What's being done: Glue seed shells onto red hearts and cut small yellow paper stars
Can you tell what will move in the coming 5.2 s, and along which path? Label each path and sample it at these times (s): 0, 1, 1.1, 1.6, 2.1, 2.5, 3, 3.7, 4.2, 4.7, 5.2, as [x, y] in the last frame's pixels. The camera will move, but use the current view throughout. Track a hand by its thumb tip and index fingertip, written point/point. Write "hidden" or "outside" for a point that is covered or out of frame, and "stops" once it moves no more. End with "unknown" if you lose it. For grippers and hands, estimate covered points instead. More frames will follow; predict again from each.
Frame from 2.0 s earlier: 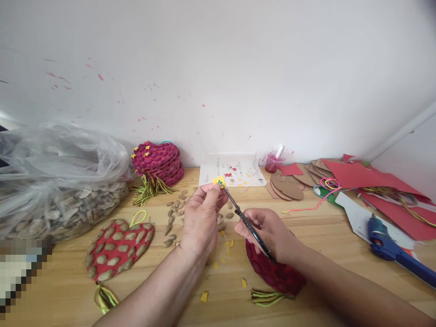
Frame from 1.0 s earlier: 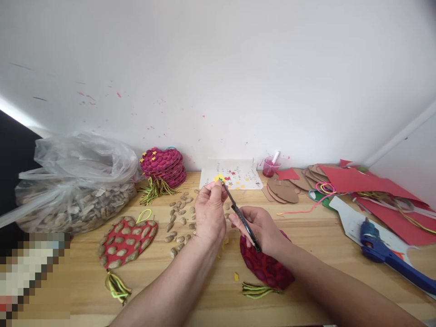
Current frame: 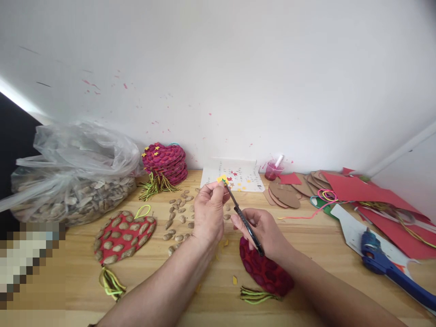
black scissors: [243, 219] [244, 218] [244, 218] [244, 219] [244, 219] [243, 218] [244, 218] [243, 217] [256, 211] [262, 220] [261, 225]
small yellow paper with green star: [223, 180] [223, 180] [223, 180] [223, 180] [223, 180] [223, 180] [224, 180] [223, 181] [220, 185] [226, 199] [226, 208]
left hand: [224, 181]/[221, 187] [225, 181]/[223, 187] [225, 181]/[222, 187] [225, 182]/[222, 188] [225, 182]/[222, 188] [225, 181]/[222, 188] [225, 182]/[223, 187] [225, 182]/[223, 188] [223, 184]/[219, 188] [230, 198]/[224, 202] [229, 207]/[223, 208]
right hand: [228, 220]/[239, 231] [228, 219]/[243, 232] [228, 219]/[242, 231] [229, 220]/[245, 232] [229, 219]/[243, 231] [229, 220]/[243, 231] [229, 220]/[245, 231] [229, 220]/[244, 232] [245, 219]/[256, 226] [254, 227]/[268, 230] [254, 236]/[265, 238]

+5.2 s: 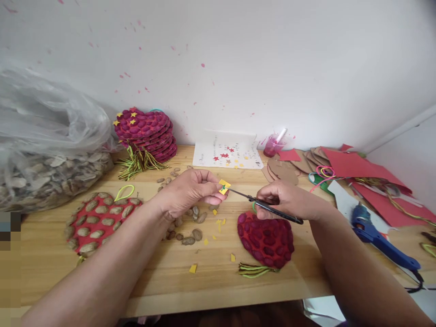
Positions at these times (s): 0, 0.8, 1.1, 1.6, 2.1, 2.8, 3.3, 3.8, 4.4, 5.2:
small yellow paper with green star: [224, 187] [222, 190] [222, 191] [221, 189] [222, 189] [221, 187] [220, 186] [220, 186] [225, 187] [220, 175]
left hand: [228, 187]/[221, 188] [227, 190]/[219, 191] [228, 191]/[218, 193] [227, 190]/[218, 191] [227, 190]/[218, 191] [226, 187]/[218, 189] [225, 186]/[217, 188] [226, 187]/[217, 189] [228, 190]/[220, 190] [223, 177]/[218, 179]
right hand: [256, 216]/[265, 216] [254, 221]/[274, 214] [254, 222]/[274, 214] [251, 221]/[273, 213] [253, 220]/[275, 212] [251, 219]/[274, 212] [248, 218]/[272, 211] [249, 216]/[272, 210] [263, 223]/[281, 213] [253, 213]/[268, 208]

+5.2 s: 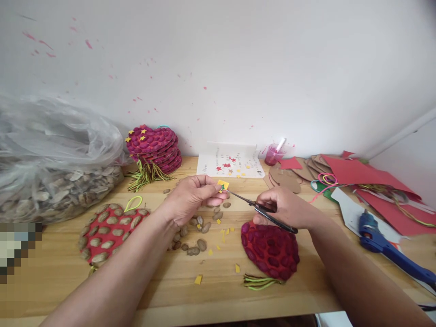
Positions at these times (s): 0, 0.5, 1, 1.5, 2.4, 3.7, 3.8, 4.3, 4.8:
black scissors: [262, 210] [263, 214] [264, 217] [263, 217] [263, 217] [264, 217] [265, 220] [263, 209] [258, 208]
small yellow paper with green star: [223, 185] [225, 195] [225, 202] [225, 203] [225, 202] [227, 205] [228, 204] [222, 183] [223, 182]
left hand: [225, 187]/[220, 189] [227, 196]/[221, 197] [230, 203]/[221, 204] [230, 205]/[221, 204] [230, 204]/[221, 205] [232, 205]/[223, 206] [232, 205]/[224, 206] [225, 185]/[220, 188] [221, 185]/[219, 186]
right hand: [255, 222]/[270, 217] [257, 227]/[274, 220] [257, 232]/[275, 225] [255, 232]/[277, 224] [254, 232]/[278, 223] [255, 231]/[278, 221] [257, 233]/[280, 223] [255, 221]/[272, 216] [250, 217]/[266, 215]

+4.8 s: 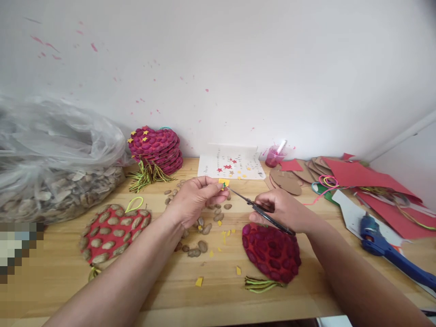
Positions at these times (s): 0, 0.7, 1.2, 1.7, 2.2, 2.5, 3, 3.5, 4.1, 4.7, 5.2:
black scissors: [260, 210] [258, 209] [258, 209] [258, 209] [258, 209] [258, 209] [258, 208] [257, 208] [258, 207] [256, 200] [256, 196]
small yellow paper with green star: [224, 183] [224, 184] [224, 184] [224, 185] [224, 185] [224, 185] [224, 185] [223, 185] [225, 183] [241, 215] [242, 208]
left hand: [223, 186]/[221, 188] [224, 186]/[221, 189] [224, 186]/[221, 189] [226, 186]/[220, 190] [227, 185]/[221, 190] [224, 186]/[220, 190] [223, 186]/[220, 190] [223, 185]/[220, 189] [223, 184]/[220, 186] [242, 219]/[237, 219] [243, 209]/[239, 210]
right hand: [251, 219]/[267, 217] [248, 218]/[265, 219] [248, 217]/[266, 218] [248, 218]/[267, 218] [247, 217]/[268, 218] [248, 217]/[266, 219] [249, 217]/[266, 219] [247, 216]/[268, 216] [248, 217]/[267, 215] [245, 218]/[247, 218] [244, 213]/[247, 211]

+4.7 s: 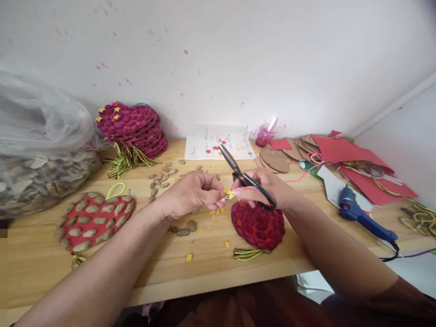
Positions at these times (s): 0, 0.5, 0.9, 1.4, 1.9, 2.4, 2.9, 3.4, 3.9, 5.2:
black scissors: [244, 178] [244, 174] [249, 170] [248, 171] [251, 187] [251, 192] [251, 193] stops
small yellow paper with green star: [229, 193] [229, 187] [230, 176] [228, 177] [210, 170] [213, 178] stops
left hand: [229, 197]/[224, 197] [230, 187]/[227, 189] [232, 181]/[226, 182] [232, 180]/[224, 182] [214, 170]/[205, 171] [216, 179]/[209, 179] [217, 182]/[208, 181] stops
right hand: [232, 196]/[235, 196] [232, 191]/[235, 190] [233, 182]/[236, 181] [228, 180]/[234, 184] [242, 198]/[254, 197] [243, 207]/[261, 198] [243, 208]/[266, 196] [242, 207]/[264, 198] stops

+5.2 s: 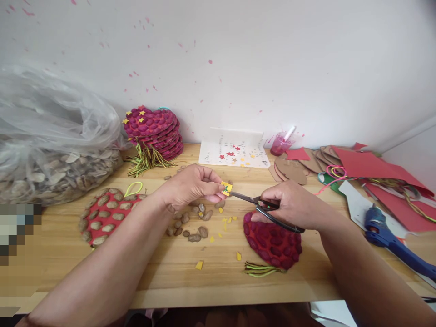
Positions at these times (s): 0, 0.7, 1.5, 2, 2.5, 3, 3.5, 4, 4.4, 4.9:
black scissors: [264, 205] [264, 205] [266, 205] [266, 206] [263, 196] [261, 198] stops
small yellow paper with green star: [226, 188] [227, 188] [229, 192] [229, 190] [225, 170] stops
left hand: [231, 190]/[221, 188] [232, 190]/[222, 189] [234, 195]/[223, 191] [232, 193]/[223, 191] [226, 173]/[225, 175] stops
right hand: [255, 219]/[280, 214] [255, 216]/[279, 212] [263, 211]/[281, 211] [258, 217]/[282, 212] [254, 207]/[272, 205] [250, 206]/[271, 206] [248, 206]/[267, 210] [247, 207]/[269, 209] stops

